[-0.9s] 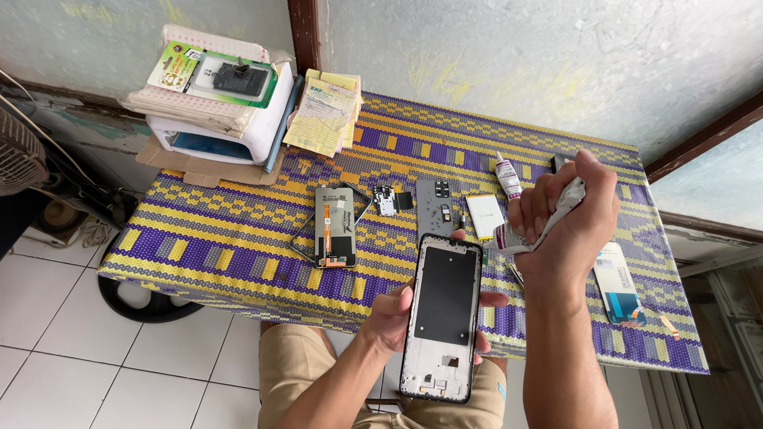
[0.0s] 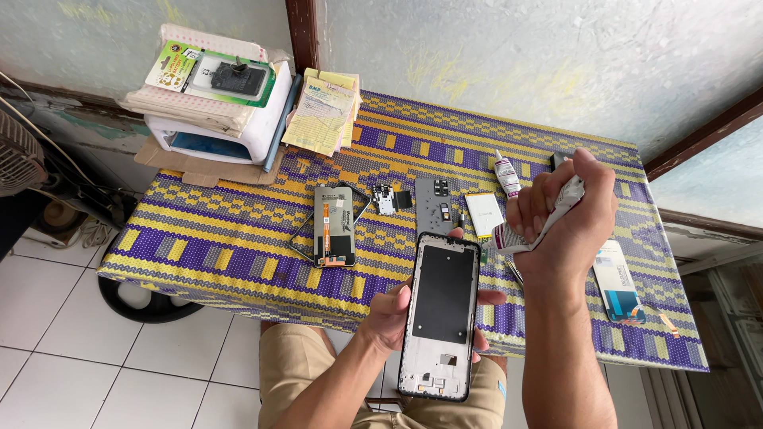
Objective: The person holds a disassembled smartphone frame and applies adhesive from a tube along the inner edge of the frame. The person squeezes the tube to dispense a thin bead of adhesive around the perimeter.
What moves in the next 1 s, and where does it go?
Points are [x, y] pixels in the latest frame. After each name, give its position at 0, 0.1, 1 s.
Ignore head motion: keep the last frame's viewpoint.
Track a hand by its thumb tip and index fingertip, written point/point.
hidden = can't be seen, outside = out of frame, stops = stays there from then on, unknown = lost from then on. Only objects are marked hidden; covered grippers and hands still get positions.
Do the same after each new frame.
crumpled silver adhesive tube: [544, 220] [543, 220] [579, 214]
right hand: [579, 164]/[558, 215] [579, 165]/[558, 217] [633, 152]/[593, 205]

